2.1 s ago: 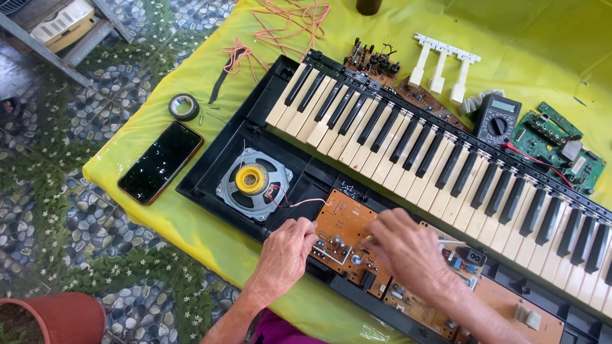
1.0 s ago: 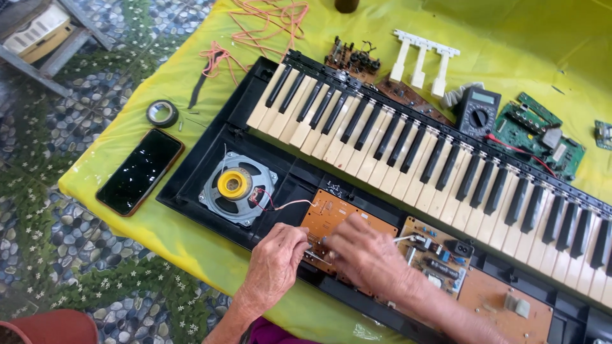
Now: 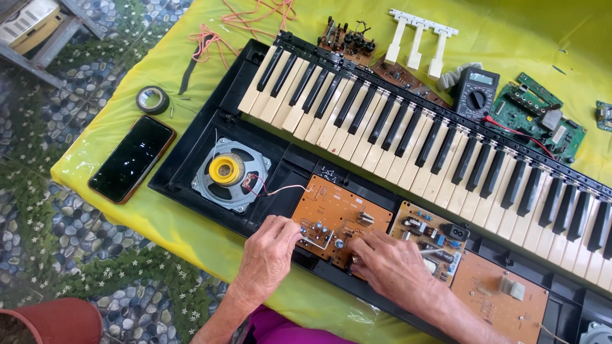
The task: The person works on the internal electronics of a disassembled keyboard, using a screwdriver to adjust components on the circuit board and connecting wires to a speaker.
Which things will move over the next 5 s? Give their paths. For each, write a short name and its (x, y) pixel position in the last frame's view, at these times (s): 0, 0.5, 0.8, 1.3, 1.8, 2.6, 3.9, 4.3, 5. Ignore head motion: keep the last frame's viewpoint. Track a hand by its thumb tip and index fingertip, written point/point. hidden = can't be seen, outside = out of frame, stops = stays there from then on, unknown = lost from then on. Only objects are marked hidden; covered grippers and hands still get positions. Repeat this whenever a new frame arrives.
left hand: (299, 233)/(296, 235) (303, 229)/(300, 233) (302, 228)/(298, 230) (304, 226)/(299, 228) (304, 226)/(300, 229) (304, 227)/(299, 230) (320, 168)/(329, 173) (298, 230)/(304, 221) (300, 232)/(294, 242)
right hand: (353, 264)/(358, 248) (356, 265)/(350, 254) (357, 257)/(352, 250) (354, 260)/(352, 251) (360, 258)/(352, 253) (357, 262)/(351, 255) (355, 264)/(345, 255) stops

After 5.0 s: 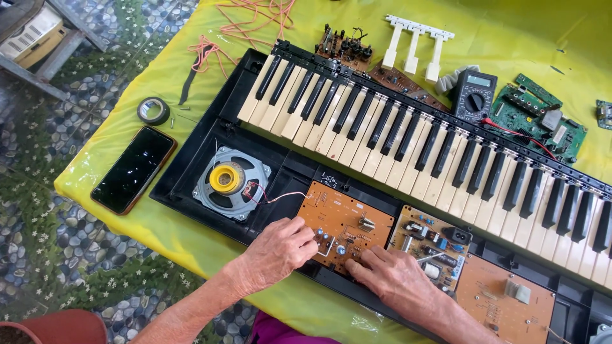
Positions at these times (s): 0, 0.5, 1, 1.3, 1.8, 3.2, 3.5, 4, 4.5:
orange circuit board with blue capacitors: (342, 229) (346, 227) (346, 226) (347, 225) (346, 230) (351, 228) (355, 223) (355, 228) (353, 229)
metal screwdriver with brass cap: (423, 260) (424, 261) (423, 262) (425, 264) (416, 230) (418, 223) (422, 222) (414, 226) (410, 225)
left hand: (307, 240)/(301, 250) (310, 242)/(300, 253) (310, 243)/(301, 253) (310, 241)/(301, 255) (313, 245)/(306, 256) (312, 242)/(310, 251) (315, 235)/(314, 245) (316, 239)/(314, 247) (314, 241)/(310, 252)
right hand: (357, 271)/(350, 262) (360, 270)/(352, 263) (357, 271)/(353, 263) (358, 269)/(354, 264) (406, 230)/(409, 206) (399, 218)/(397, 210) (402, 217)/(401, 208) (400, 223)/(401, 212) (398, 222)/(397, 212)

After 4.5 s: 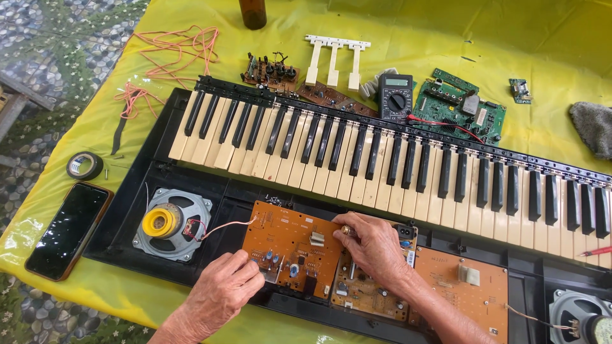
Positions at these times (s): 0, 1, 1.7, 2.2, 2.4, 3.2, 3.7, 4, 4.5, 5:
metal screwdriver with brass cap: (349, 232) (341, 238) (340, 238) (340, 236) (340, 237) (333, 241) (335, 244) stops
left hand: (254, 269)/(251, 281) (252, 266)/(251, 277) (226, 272)/(248, 265) (244, 273)/(242, 271) (242, 268)/(239, 275) (245, 273)/(246, 275) stops
right hand: (336, 232)/(335, 222) (338, 236)/(336, 219) (337, 236)/(331, 220) (335, 235)/(332, 222) (334, 235)/(331, 221) (327, 240)/(328, 221) (330, 246)/(328, 219) stops

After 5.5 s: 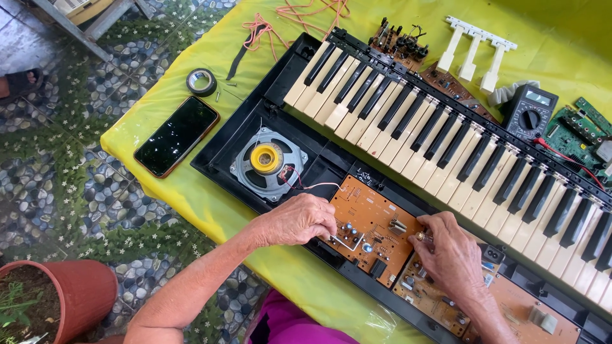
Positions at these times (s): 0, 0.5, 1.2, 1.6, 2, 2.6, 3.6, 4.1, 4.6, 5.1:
metal screwdriver with brass cap: (424, 238) (425, 238) (423, 238) (420, 238) (425, 237) (406, 238) (341, 228) (322, 206) (334, 226) (342, 234)
left hand: (331, 236)/(330, 237) (332, 235)/(331, 238) (334, 235)/(332, 237) (334, 233)/(331, 235) (315, 219)/(328, 218) (365, 303)/(365, 249) (356, 275)/(365, 262) stops
right hand: (411, 239)/(420, 220) (411, 238)/(422, 219) (416, 238)/(421, 221) (414, 234)/(422, 222) (415, 234)/(422, 217) (385, 247)/(382, 229) (318, 231)/(324, 230) (301, 211)/(311, 211) (312, 232)/(321, 232) (321, 240)/(325, 238)

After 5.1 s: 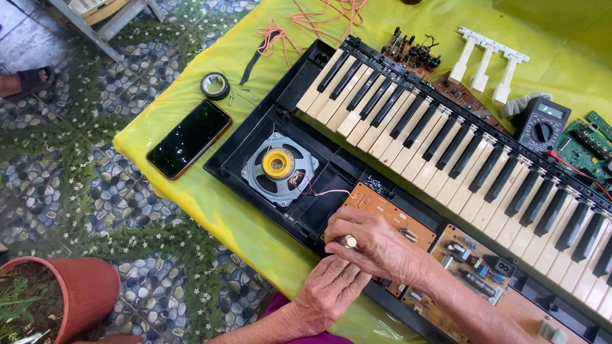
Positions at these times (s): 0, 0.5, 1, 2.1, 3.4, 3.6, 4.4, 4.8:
orange circuit board with blue capacitors: (384, 235) (384, 236) (383, 236) (383, 235) (370, 231) (372, 232) (378, 238) (383, 238)
metal screwdriver with brass cap: (346, 243) (311, 224) (344, 239) (329, 242) (381, 248) (369, 256) (447, 211) (470, 224)
left hand: (359, 285)/(371, 270) (359, 286)/(368, 272) (359, 283)/(368, 270) (356, 284)/(370, 271) (366, 291)/(368, 265) (363, 287)/(364, 270) (370, 292)/(371, 265) (381, 303)/(376, 265)
right hand: (325, 247)/(329, 246) (294, 229)/(311, 231) (322, 243)/(327, 242) (308, 241)/(317, 242) (368, 249)/(369, 246) (355, 260)/(354, 250) (444, 209)/(440, 205) (463, 219)/(463, 217)

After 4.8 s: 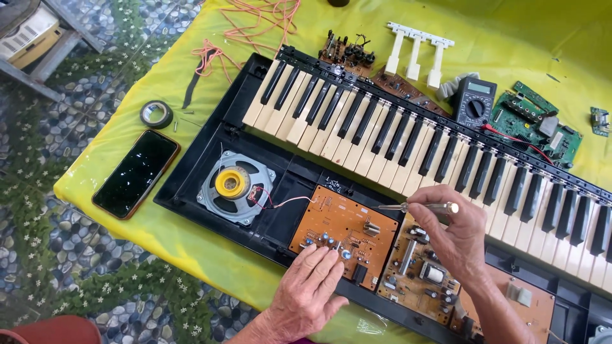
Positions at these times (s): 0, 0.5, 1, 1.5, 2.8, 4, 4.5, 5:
metal screwdriver with brass cap: (419, 207) (406, 209) (410, 210) (392, 220) (400, 226) (397, 219) (402, 218) (420, 245)
left hand: (350, 302)/(342, 265) (349, 304)/(341, 262) (324, 252)/(313, 221) (322, 249)/(310, 218) (322, 245)/(308, 220) (324, 250)/(311, 221) (324, 248)/(313, 221) (352, 271)/(345, 242)
right hand: (411, 204)/(411, 202) (395, 206)/(399, 204) (393, 208)/(398, 207) (376, 220)/(381, 214) (383, 227)/(389, 219) (384, 214)/(389, 215) (388, 213)/(394, 214) (408, 244)/(414, 241)

